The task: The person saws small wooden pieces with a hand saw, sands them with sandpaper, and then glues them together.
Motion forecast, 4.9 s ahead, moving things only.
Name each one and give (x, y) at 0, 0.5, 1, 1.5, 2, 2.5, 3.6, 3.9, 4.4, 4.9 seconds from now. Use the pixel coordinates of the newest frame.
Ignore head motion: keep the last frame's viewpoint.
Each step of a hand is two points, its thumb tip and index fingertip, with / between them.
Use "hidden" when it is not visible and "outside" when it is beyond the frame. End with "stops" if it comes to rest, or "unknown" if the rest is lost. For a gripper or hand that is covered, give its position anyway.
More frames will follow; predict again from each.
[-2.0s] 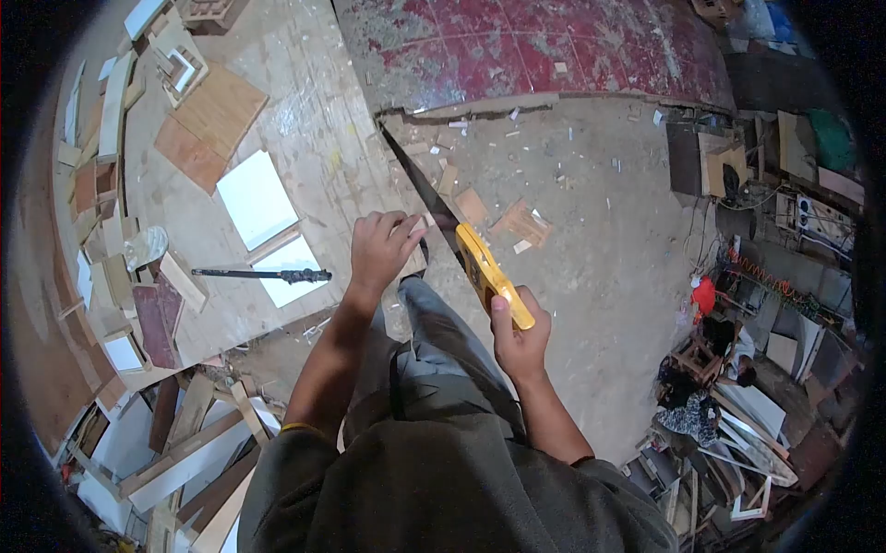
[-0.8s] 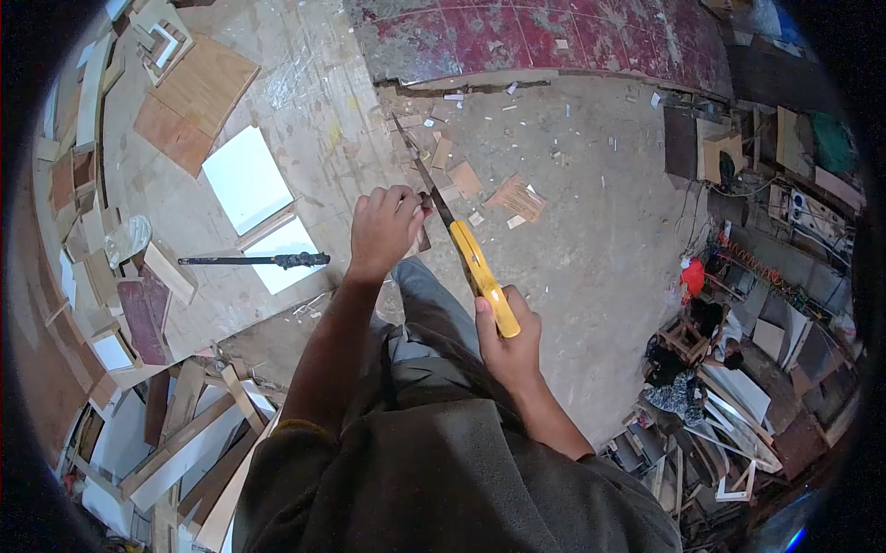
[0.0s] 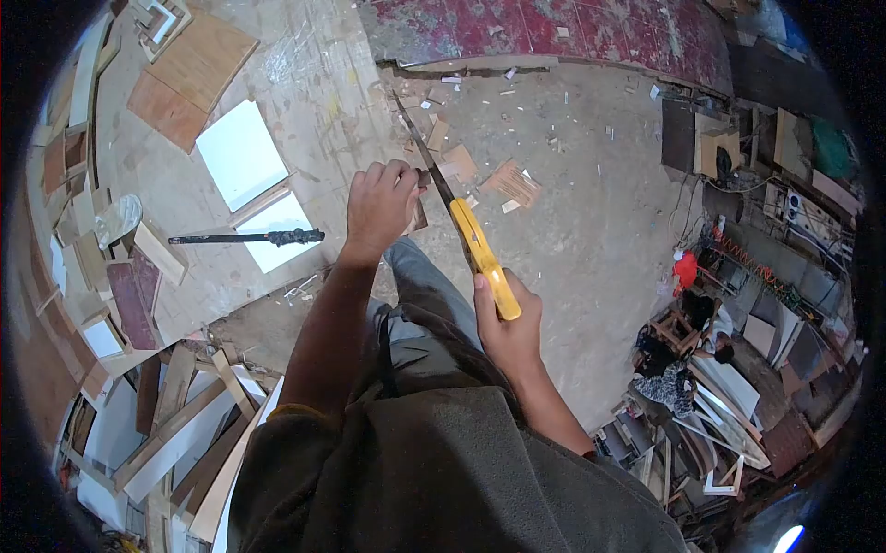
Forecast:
hand saw with yellow handle: (458, 210) (541, 267) (469, 151) (460, 148) (467, 150) (468, 202) (440, 189) (443, 194) (489, 295) (495, 250)
left hand: (420, 193)/(416, 177) (424, 195)/(415, 179) (415, 201)/(408, 184) (400, 141)/(386, 122) (400, 141)/(387, 121) (392, 148)/(385, 122) stops
right hand: (476, 280)/(485, 297) (569, 355)/(559, 360) (448, 178)/(465, 181) (441, 182)/(459, 182) (462, 179)/(473, 188) (497, 268)/(493, 281) (453, 251)/(459, 273) (458, 252)/(457, 272) (514, 378)/(512, 389) (521, 324)/(512, 340)

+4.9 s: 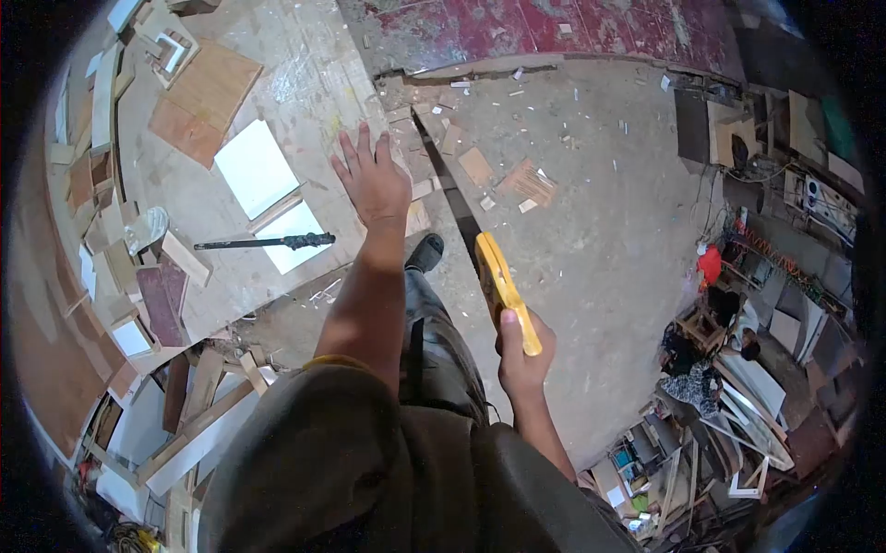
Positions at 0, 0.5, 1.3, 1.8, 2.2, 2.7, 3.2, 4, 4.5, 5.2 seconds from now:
hand saw with yellow handle: (479, 243) (461, 250) (460, 257) (463, 259) (463, 263) (467, 249) (462, 249) (467, 212) (445, 208) (435, 213)
right hand: (505, 313)/(499, 329) (481, 320)/(484, 336) (475, 325)/(482, 340) (487, 329)/(491, 345) (480, 334)/(483, 345) (494, 319)/(496, 336) (482, 318)/(487, 338) (483, 288)/(483, 302) (459, 275)/(462, 293) (444, 271)/(454, 289)

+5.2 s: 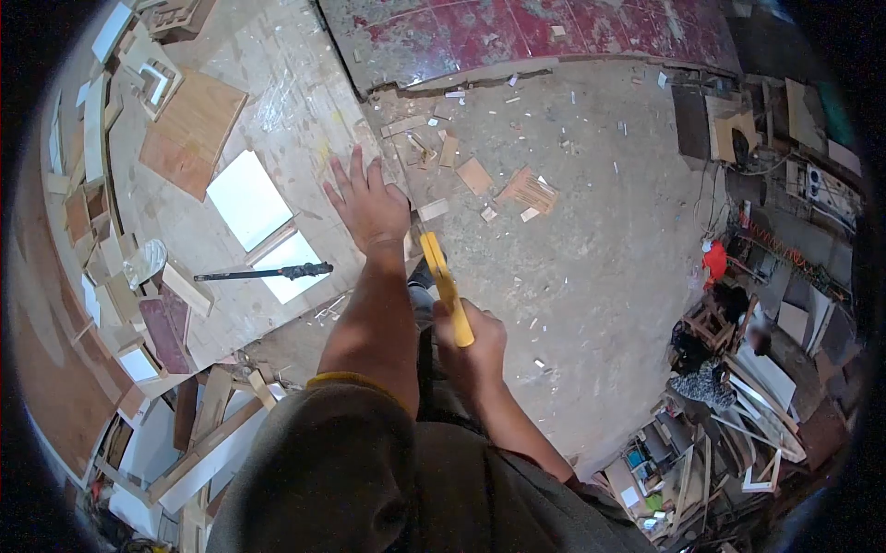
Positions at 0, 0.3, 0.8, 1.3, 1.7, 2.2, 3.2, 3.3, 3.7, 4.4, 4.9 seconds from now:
hand saw with yellow handle: (429, 246) (464, 311) (520, 357) (468, 276) (457, 274) (450, 275) (456, 283) (464, 298) (469, 299) (468, 285) (448, 254)
right hand: (441, 306)/(452, 322) (477, 383)/(479, 387) (531, 448)/(531, 447) (492, 349)/(493, 359) (481, 342)/(485, 356) (469, 345)/(473, 357) (477, 359)/(482, 375) (482, 371)/(487, 383) (489, 372)/(496, 383) (497, 364)/(503, 379) (469, 335)/(475, 346)

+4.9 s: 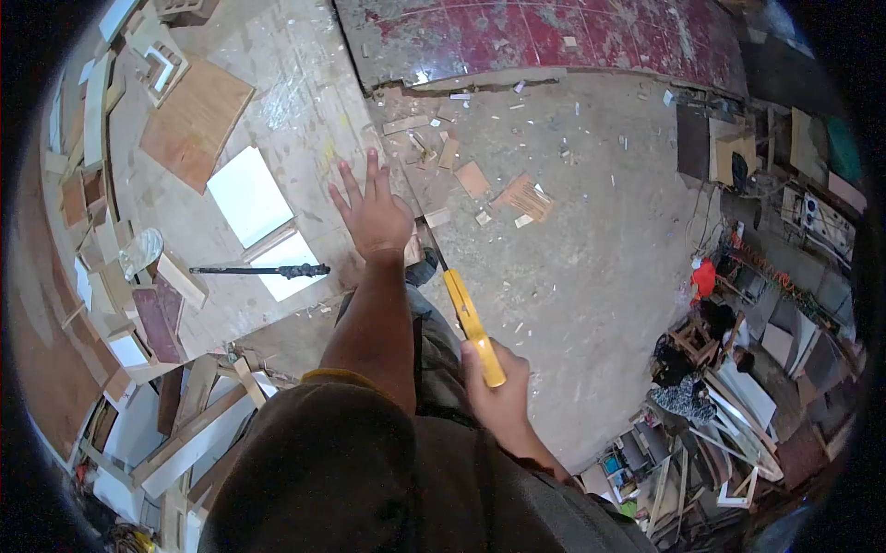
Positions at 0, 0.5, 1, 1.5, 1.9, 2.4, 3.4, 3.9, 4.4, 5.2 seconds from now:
hand saw with yellow handle: (448, 272) (459, 279) (447, 261) (453, 276) (454, 273) (450, 272) (465, 305) (468, 311) (482, 315) (516, 349)
small wooden strip: (429, 220) (428, 219) (429, 220) (429, 220) (430, 222) (429, 222) (429, 223) (419, 227) (419, 228) (379, 263)
left hand: (388, 198)/(385, 166) (390, 196)/(386, 166) (388, 196)/(385, 166) (386, 196)/(385, 165) (387, 198)/(382, 162) (385, 197)/(383, 162) (384, 197)/(378, 158) (385, 195)/(383, 163) (389, 195)/(386, 166) (373, 277)/(377, 250)
right hand: (464, 351)/(469, 361) (476, 358)/(477, 366) (461, 333)/(463, 336) (467, 349)/(470, 355) (468, 351)/(467, 351) (464, 346)/(460, 347) (466, 369)/(469, 373) (485, 367)/(486, 385) (497, 369)/(497, 383) (526, 401)/(518, 412)

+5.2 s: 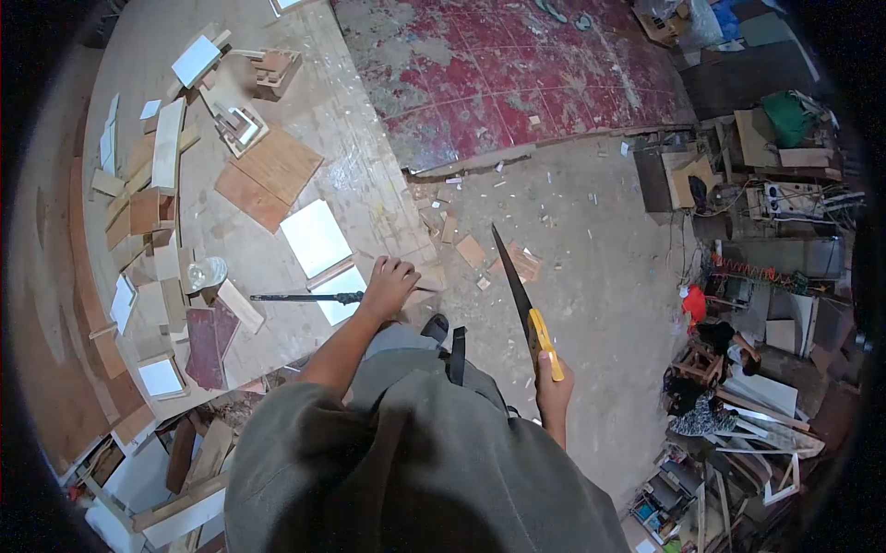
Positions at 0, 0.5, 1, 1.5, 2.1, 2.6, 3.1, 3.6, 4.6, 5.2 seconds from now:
hand saw with yellow handle: (526, 307) (422, 260) (369, 209) (339, 212) stops
small wooden strip: (419, 282) (376, 266) (315, 297) (341, 369) (283, 367) (246, 371) (223, 392) (204, 412) (169, 392) (140, 406)
maroon sandpaper block: (204, 347) (204, 347) (204, 347) (204, 347) (201, 349) (213, 331) (237, 347) (193, 346) (210, 366) (178, 369)
left hand: (416, 293)/(418, 272) (373, 286)/(368, 262) (323, 322)/(322, 303) (344, 381)/(342, 370) (217, 367)/(192, 367) (215, 370)/(200, 361) (199, 387)/(216, 359) (174, 427)/(156, 375) (162, 414)/(183, 381) (134, 429)/(148, 390)
right hand: (542, 353)/(539, 369) (447, 327)/(464, 328) (401, 278)/(401, 262) (373, 344)/(351, 327) (294, 382)/(296, 369) (255, 386)/(255, 367) (240, 407)/(227, 383) (226, 420)/(199, 406) (201, 396)/(161, 393) (169, 427)/(133, 403)

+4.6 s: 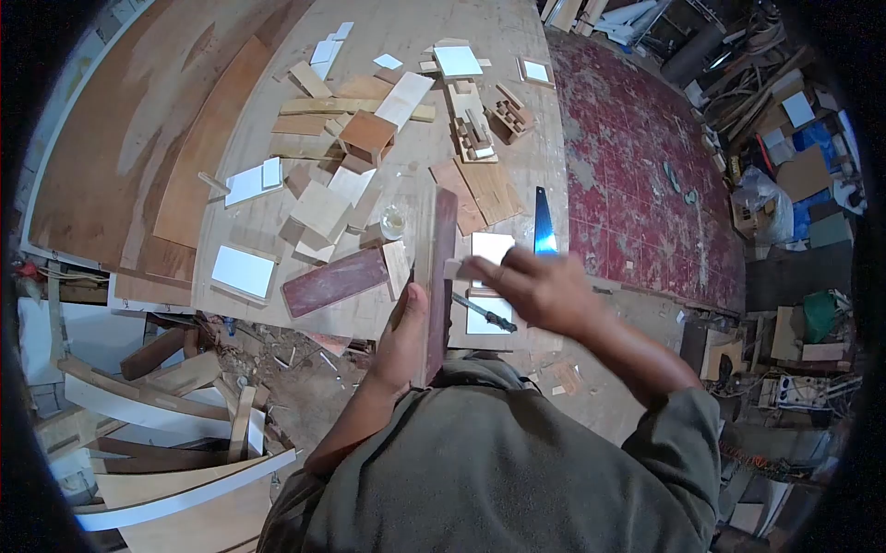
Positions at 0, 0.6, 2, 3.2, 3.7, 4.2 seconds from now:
small wooden strip: (464, 270) (489, 250) (526, 234) (494, 275) (543, 202) (592, 245)
maroon sandpaper block: (435, 286) (420, 260) (416, 242) (467, 230) (499, 262) (409, 235)
left hand: (408, 283)/(442, 275) (375, 267)/(430, 252) (367, 255)/(433, 227) (414, 300)/(477, 252) (463, 329)/(488, 263) (363, 280)/(413, 238)
right hand: (504, 292)/(468, 262) (508, 288)/(498, 242) (557, 266)/(543, 212) (492, 311)/(517, 316) (540, 205)/(549, 217) (617, 229)/(560, 213)

